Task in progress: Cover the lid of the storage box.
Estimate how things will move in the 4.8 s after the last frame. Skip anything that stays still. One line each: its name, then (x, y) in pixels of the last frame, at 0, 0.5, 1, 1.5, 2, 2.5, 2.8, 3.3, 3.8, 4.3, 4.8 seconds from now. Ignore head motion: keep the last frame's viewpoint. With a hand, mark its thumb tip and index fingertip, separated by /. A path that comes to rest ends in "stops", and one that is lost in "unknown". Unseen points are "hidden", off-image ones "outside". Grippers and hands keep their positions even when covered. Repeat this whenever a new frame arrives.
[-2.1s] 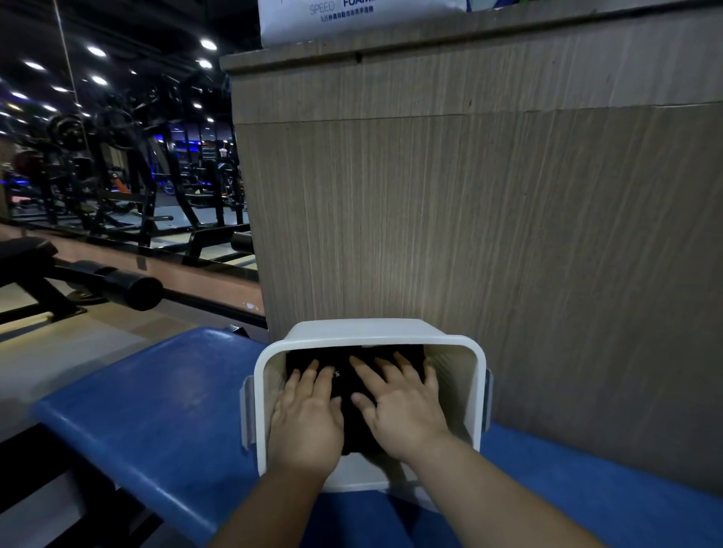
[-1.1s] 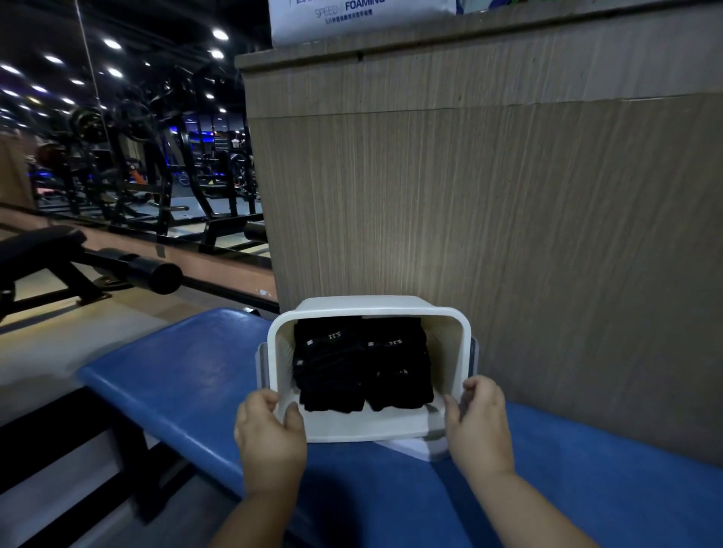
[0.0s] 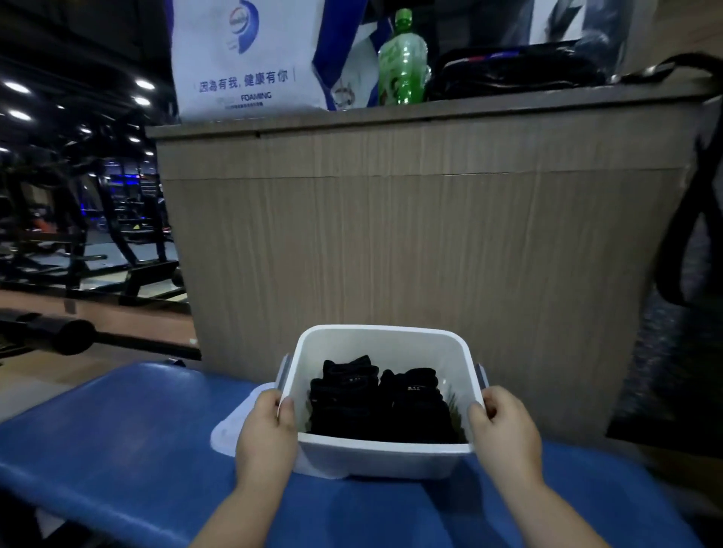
white plastic storage box: (382, 402) (504, 442) (513, 444) (509, 446) (499, 457) stops
white box lid with gray handle: (246, 424) (246, 424) (246, 424) (246, 424) (246, 424) (287, 423) (284, 419) (277, 422) (267, 379) (416, 363) (524, 394)
left hand: (282, 398)/(286, 414) (402, 402)/(404, 419) (418, 399)/(421, 414) (425, 399)/(420, 405) (315, 422)/(308, 415) (236, 434)/(216, 431) (239, 422)/(207, 422) (223, 428)/(201, 436) (198, 387)/(199, 387) (334, 369)/(340, 368) (427, 387)/(427, 377)
right hand: (479, 403)/(480, 417) (626, 439)/(626, 452) (628, 432)/(634, 431) (571, 409)/(579, 404) (356, 421)/(357, 412) (328, 441)/(353, 424) (320, 436)/(351, 416) (318, 433)/(347, 406) (316, 394)/(339, 369) (477, 372)/(500, 351) (588, 411)/(613, 400)

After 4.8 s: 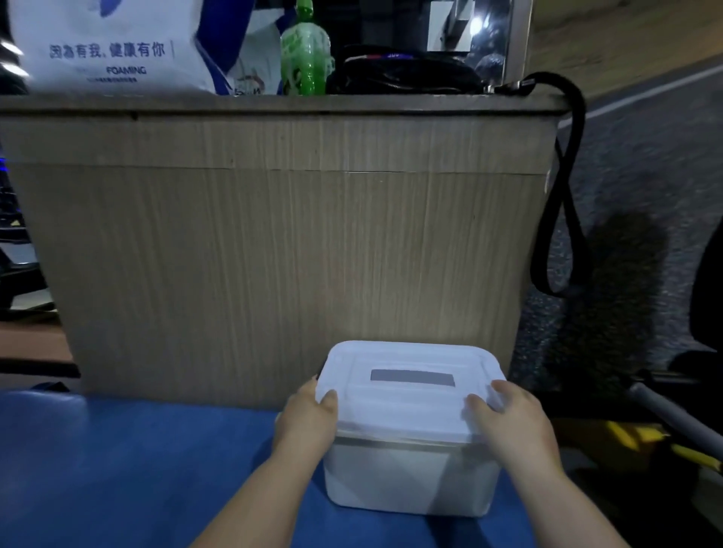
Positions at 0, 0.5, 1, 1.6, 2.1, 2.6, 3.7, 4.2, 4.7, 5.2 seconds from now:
white plastic storage box: (409, 458) (409, 458) (409, 458) (409, 458) (409, 458) (409, 458) (409, 458) (409, 458) (395, 485) (385, 458)
white box lid with gray handle: (411, 388) (413, 391) (392, 406) (390, 409) (391, 410) (394, 411) (391, 412) (391, 411) (393, 412) (387, 393)
left hand: (327, 389)/(331, 378) (329, 388)/(323, 373) (303, 413)/(302, 415) (303, 386)/(310, 404) (311, 393)/(304, 380) (315, 400)/(281, 401) (311, 397)/(293, 391) (312, 397)/(293, 392) (329, 407)/(291, 380) (328, 385)/(303, 362)
right hand: (472, 396)/(494, 383) (472, 398)/(484, 414) (452, 410)/(477, 411) (448, 406)/(471, 392) (474, 408)/(471, 401) (471, 411)/(475, 402) (468, 412)/(477, 418) (476, 409)/(480, 422) (467, 418)/(462, 391) (451, 402)/(456, 373)

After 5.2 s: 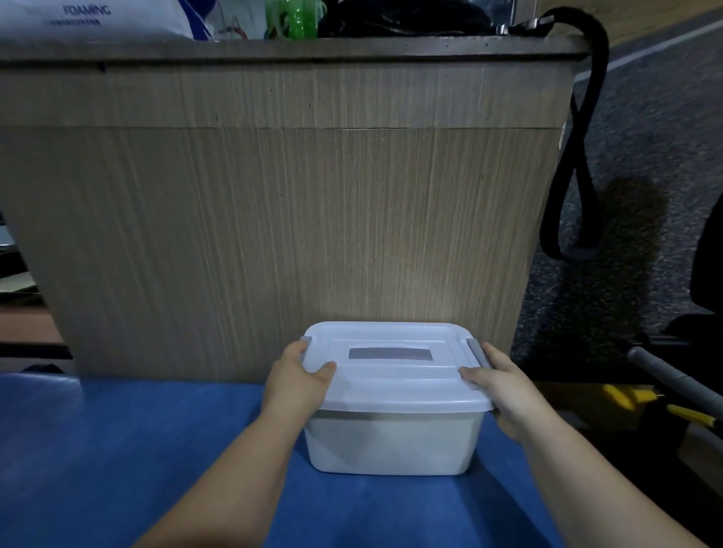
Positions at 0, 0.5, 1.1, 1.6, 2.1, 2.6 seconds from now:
left hand: (331, 358)/(304, 336) (337, 349)/(318, 325) (384, 356)/(375, 330) (388, 361)/(381, 331) (389, 363)/(379, 334) (419, 304)/(400, 298)
right hand: (459, 371)/(462, 342) (449, 362)/(458, 350) (413, 361)/(409, 332) (418, 356)/(395, 330) (414, 342)/(399, 324) (436, 317)/(429, 301)

